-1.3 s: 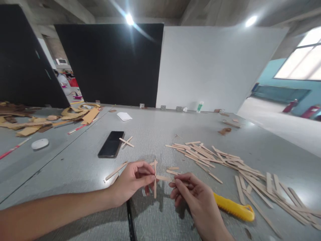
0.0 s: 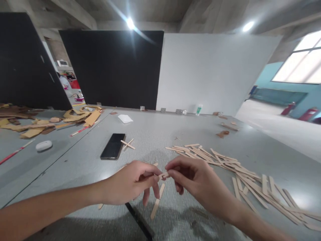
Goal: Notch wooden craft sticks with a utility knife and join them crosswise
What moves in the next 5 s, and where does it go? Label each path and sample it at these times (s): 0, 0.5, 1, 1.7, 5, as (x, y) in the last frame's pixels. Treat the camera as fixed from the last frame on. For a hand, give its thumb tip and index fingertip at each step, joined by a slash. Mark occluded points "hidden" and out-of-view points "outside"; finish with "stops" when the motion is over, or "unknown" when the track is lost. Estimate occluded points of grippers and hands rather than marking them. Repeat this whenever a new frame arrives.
notched wooden craft stick: (162, 176) (146, 144) (155, 171) hidden hidden
left hand: (163, 176)/(165, 184) (143, 147)/(146, 155) (149, 168)/(147, 179) (147, 198)/(153, 201) (122, 156)/(126, 156)
right hand: (168, 170)/(165, 173) (168, 155)/(162, 141) (163, 167)/(166, 180) (194, 172)/(191, 174) (227, 162)/(225, 167)

